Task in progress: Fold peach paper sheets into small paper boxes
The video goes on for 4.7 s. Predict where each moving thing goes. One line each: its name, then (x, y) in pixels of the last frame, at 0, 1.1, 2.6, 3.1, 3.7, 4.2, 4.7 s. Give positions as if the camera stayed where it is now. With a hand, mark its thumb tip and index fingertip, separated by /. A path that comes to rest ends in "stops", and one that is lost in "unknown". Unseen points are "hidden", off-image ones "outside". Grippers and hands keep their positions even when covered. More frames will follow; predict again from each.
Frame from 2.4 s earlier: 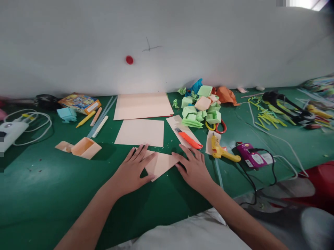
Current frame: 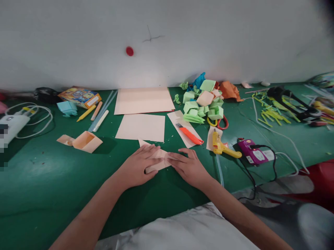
creased peach paper square: (159, 158) (155, 157) (158, 158) (159, 158) (157, 160) (162, 165) (163, 173)
flat peach paper sheet: (141, 128) (140, 127) (138, 126) (138, 126) (138, 126) (136, 136) (135, 136)
left hand: (156, 171)/(163, 160) (142, 148)/(145, 139) (153, 159)/(156, 144) (152, 159)/(156, 144) (151, 158)/(156, 146) (153, 157)/(158, 148) (149, 153)/(154, 151)

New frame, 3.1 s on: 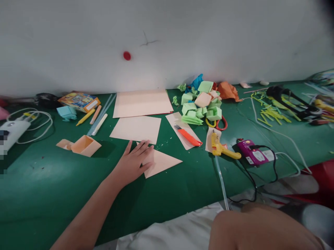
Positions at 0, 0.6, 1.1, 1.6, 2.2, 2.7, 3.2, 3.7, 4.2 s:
creased peach paper square: (158, 161) (155, 163) (160, 168) (161, 176) (167, 179) stops
flat peach paper sheet: (137, 129) (137, 129) (135, 139) stops
left hand: (151, 162)/(154, 147) (150, 162)/(155, 149) (151, 161)/(156, 151) (147, 157)/(152, 154) (154, 171)/(159, 155) (155, 176)/(160, 155) stops

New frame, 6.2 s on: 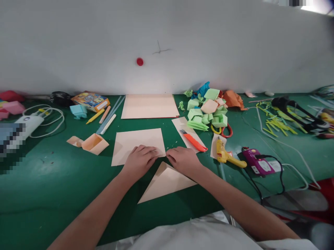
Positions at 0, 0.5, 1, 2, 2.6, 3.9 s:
creased peach paper square: (166, 182) (166, 182) (167, 183) (168, 189) (185, 180) (178, 172)
left hand: (156, 157)/(158, 153) (156, 158)/(159, 153) (164, 176)/(168, 172) (164, 187)/(180, 173) (164, 164)/(163, 148) (162, 174)/(167, 158)
right hand: (168, 155)/(168, 158) (201, 164)/(199, 167) (246, 183)/(263, 199) (187, 179)/(174, 169) (197, 163)/(193, 163) (191, 152)/(186, 152)

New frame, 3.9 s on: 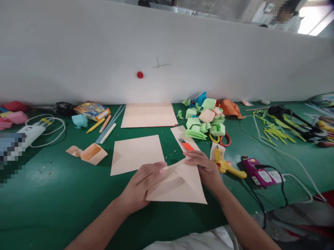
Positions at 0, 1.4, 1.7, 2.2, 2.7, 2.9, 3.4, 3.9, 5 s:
creased peach paper square: (177, 183) (173, 179) (174, 181) (174, 175) (172, 173) (171, 172) stops
left hand: (160, 187)/(165, 171) (153, 179)/(170, 178) (156, 189)/(172, 180) (164, 179)/(166, 180) (160, 175)/(169, 174) (166, 185)/(175, 181) (161, 181)/(173, 178) (160, 182)/(173, 178) (157, 182)/(173, 178)
right hand: (190, 162)/(184, 163) (192, 174)/(176, 172) (195, 188)/(178, 182) (191, 188)/(185, 184) (187, 173)/(194, 181) (187, 171)/(191, 178) (188, 171)/(188, 168) (187, 171)/(188, 165) (187, 169)/(187, 163)

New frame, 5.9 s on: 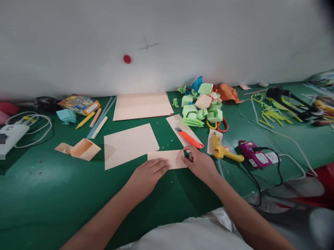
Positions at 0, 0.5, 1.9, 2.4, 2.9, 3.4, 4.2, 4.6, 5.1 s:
creased peach paper square: (168, 160) (167, 160) (168, 160) (167, 159) (167, 159) (167, 159) (165, 163) (168, 164) (166, 171)
left hand: (156, 173)/(170, 167) (164, 174)/(172, 166) (167, 193)/(171, 166) (159, 189)/(163, 167) (154, 187)/(161, 169) (159, 187)/(164, 167) (154, 174)/(153, 154) (155, 167)/(162, 172) (150, 179)/(163, 166)
right hand: (184, 157)/(184, 151) (183, 156)/(184, 151) (184, 157)/(185, 151) (184, 156)/(184, 151) (163, 190)/(161, 171) (190, 170)/(187, 171) (185, 171)/(183, 174) (189, 172)/(177, 162) (187, 174)/(180, 174)

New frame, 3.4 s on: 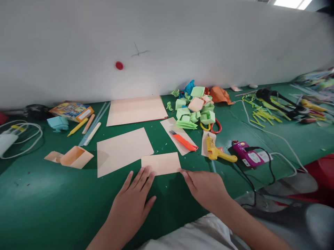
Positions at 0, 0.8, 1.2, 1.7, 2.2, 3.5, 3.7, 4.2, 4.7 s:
creased peach paper square: (161, 164) (159, 168) (161, 169) (160, 177) (156, 168) (152, 169) stops
left hand: (154, 194)/(158, 172) (149, 179)/(146, 159) (148, 173)/(155, 177) (144, 185)/(158, 171) (147, 191)/(157, 175) (143, 184)/(155, 174) stops
right hand: (184, 174)/(182, 175) (179, 175)/(177, 178) (183, 176)/(171, 166) (181, 178)/(174, 179) (173, 173)/(174, 177) (163, 176)/(157, 165) stops

